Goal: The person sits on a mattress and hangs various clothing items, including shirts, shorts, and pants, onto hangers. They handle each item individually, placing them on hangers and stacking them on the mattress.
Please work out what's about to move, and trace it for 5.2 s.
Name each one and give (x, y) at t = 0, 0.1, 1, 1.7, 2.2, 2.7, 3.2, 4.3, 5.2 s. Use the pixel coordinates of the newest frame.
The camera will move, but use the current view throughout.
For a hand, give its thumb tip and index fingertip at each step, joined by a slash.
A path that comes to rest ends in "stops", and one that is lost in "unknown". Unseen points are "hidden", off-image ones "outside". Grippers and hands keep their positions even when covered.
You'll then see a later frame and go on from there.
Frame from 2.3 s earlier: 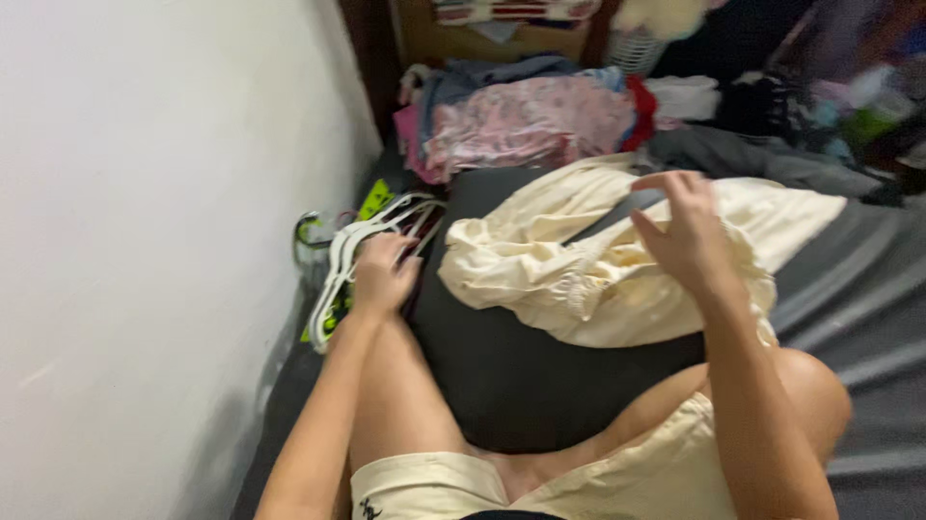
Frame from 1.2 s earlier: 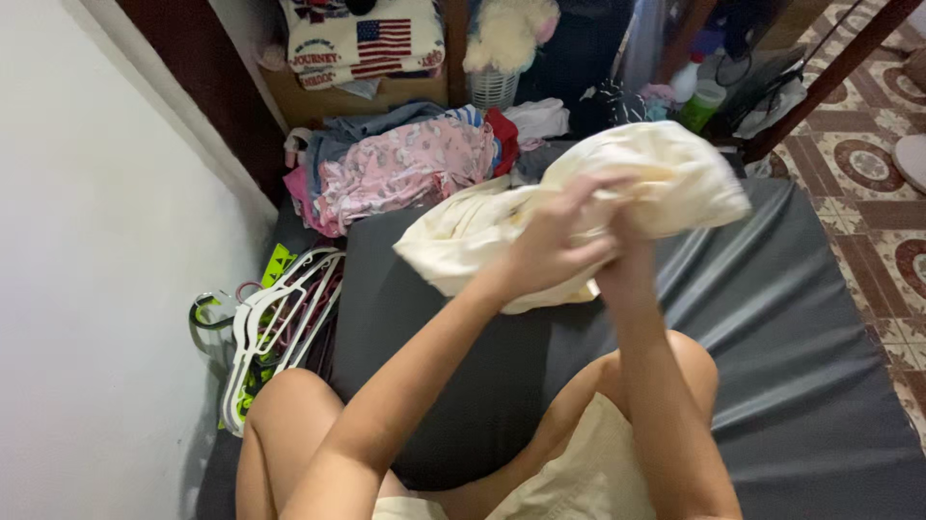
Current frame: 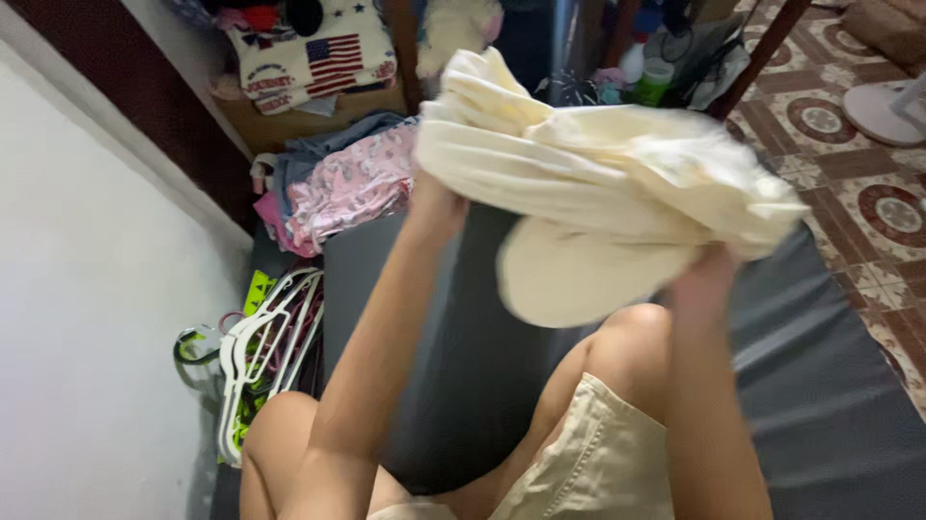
cream pants: (600, 181) (516, 191) (335, 164) (349, 166) stops
gray camisole top: (508, 145) (508, 145) (508, 145) (508, 145) (508, 145) (598, 62) (674, 7) (458, 350) (466, 337)
black hanger: hidden hidden hidden hidden hidden (601, 104) (609, 60) (481, 241) (480, 249)
left hand: (450, 135)/(465, 121) (408, 132)/(436, 116) (258, 206)/(260, 201) (513, 203)/(494, 191) (508, 210)/(490, 205) (511, 210)/(493, 205) (505, 205)/(480, 188) (366, 279)/(352, 256) (358, 298)/(355, 301)
right hand: (719, 213)/(685, 188) (612, 232)/(587, 205) (416, 85)/(381, 97) (585, 129)/(584, 127) (591, 144)/(608, 144) (596, 136)/(609, 131) (658, 118)/(665, 127) (548, 253)/(551, 252) (527, 247)/(523, 244)

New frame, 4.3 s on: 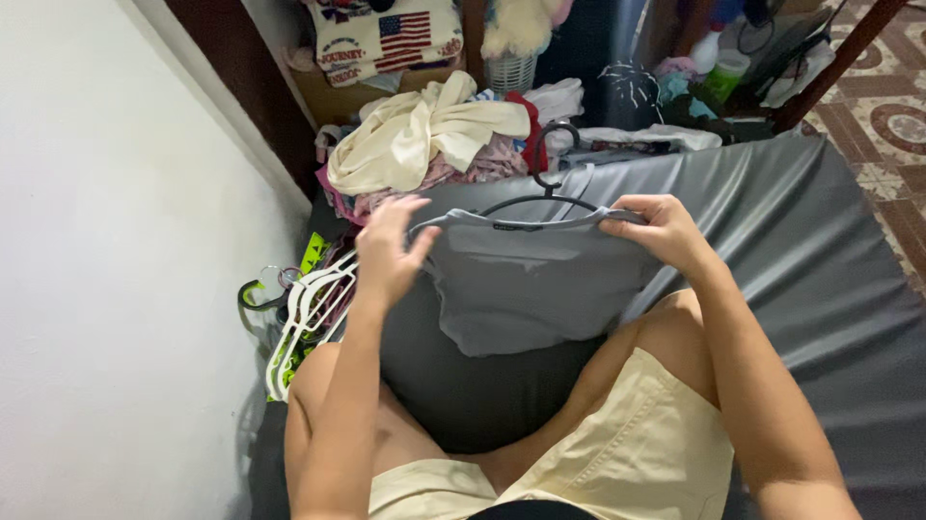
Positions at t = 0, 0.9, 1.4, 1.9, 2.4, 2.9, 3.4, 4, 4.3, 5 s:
gray camisole top: (528, 282) (524, 290) (531, 294) (524, 289) (524, 289) (524, 289) (527, 293) (526, 294) (567, 226) (506, 71)
black hanger: (547, 199) (543, 211) (598, 192) (591, 163) (363, 178) (296, 290) (307, 308) (307, 308) (307, 308) hidden
left hand: (426, 232)/(416, 209) (417, 250)/(412, 252) (477, 252)/(469, 249) (553, 253)/(526, 197) (350, 247)/(352, 240) (290, 320)/(295, 323) (390, 270)/(381, 269) (545, 231)/(543, 220) (553, 273)/(547, 231) (486, 88)/(481, 71)
right hand: (605, 226)/(607, 226) (583, 221)/(578, 218) (639, 160)/(631, 159) (616, 181)/(608, 182) (471, 207)/(463, 193) (453, 228)/(446, 226) (571, 258)/(567, 215) (538, 256)/(531, 227) (608, 179)/(610, 162) (582, 193)/(587, 174)

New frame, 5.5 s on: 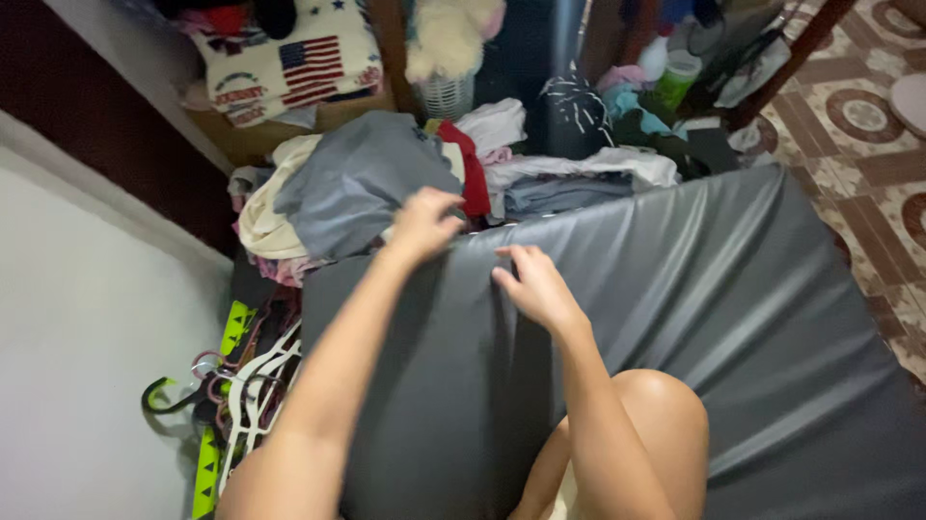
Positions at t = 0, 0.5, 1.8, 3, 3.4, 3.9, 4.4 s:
white anime-print T-shirt: (586, 166) (583, 167) (645, 215) (456, 418) (463, 410) (451, 424) (458, 416)
white plastic hanger: hidden hidden (617, 193) (447, 325) (452, 315) (494, 296) (497, 236)
left hand: (455, 223)/(455, 200) (502, 237)/(497, 231) (509, 245)/(492, 221) (367, 378)/(351, 391) (408, 342)/(405, 324) (370, 338)/(362, 340) (417, 335)/(412, 333)
right hand: (497, 268)/(501, 248) (579, 178)/(577, 167) (627, 207)/(620, 202) (479, 360)/(474, 333) (458, 327)/(473, 313) (509, 301)/(507, 288) (547, 257)/(548, 258)

